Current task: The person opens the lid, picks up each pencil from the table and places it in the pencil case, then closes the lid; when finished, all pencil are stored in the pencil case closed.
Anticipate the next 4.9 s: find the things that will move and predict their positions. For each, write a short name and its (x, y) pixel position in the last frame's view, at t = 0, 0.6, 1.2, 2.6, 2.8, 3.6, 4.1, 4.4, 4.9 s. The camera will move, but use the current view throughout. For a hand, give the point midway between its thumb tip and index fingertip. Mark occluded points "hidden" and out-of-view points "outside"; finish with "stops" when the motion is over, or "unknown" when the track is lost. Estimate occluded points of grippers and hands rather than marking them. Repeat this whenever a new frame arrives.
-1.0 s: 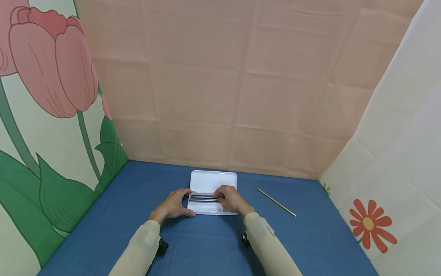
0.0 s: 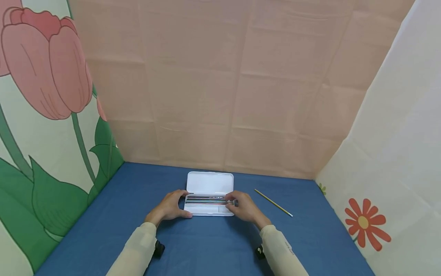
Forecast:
yellow pencil: (274, 203) (274, 203) (274, 203) (273, 204) (273, 204) (263, 202) (248, 204) (238, 203) (222, 201)
right hand: (223, 202) (246, 203) (262, 203) (273, 208) (273, 208) (266, 206) (251, 207) (242, 207) (228, 203)

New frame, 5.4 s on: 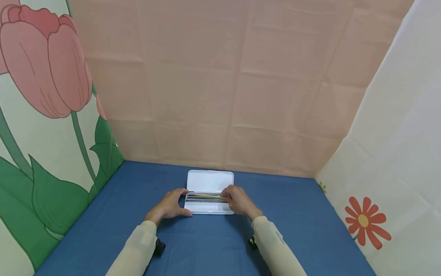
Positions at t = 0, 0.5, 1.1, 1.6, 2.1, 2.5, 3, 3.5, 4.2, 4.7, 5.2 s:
left hand: (188, 203) (188, 203) (188, 203) (187, 203) (188, 203) (188, 203) (188, 203) (187, 202) (186, 193) (190, 193) (195, 196)
right hand: (222, 198) (216, 197) (213, 196) (213, 197) (216, 194) (229, 186) (231, 180) (228, 175) (230, 177) (232, 184) (227, 195)

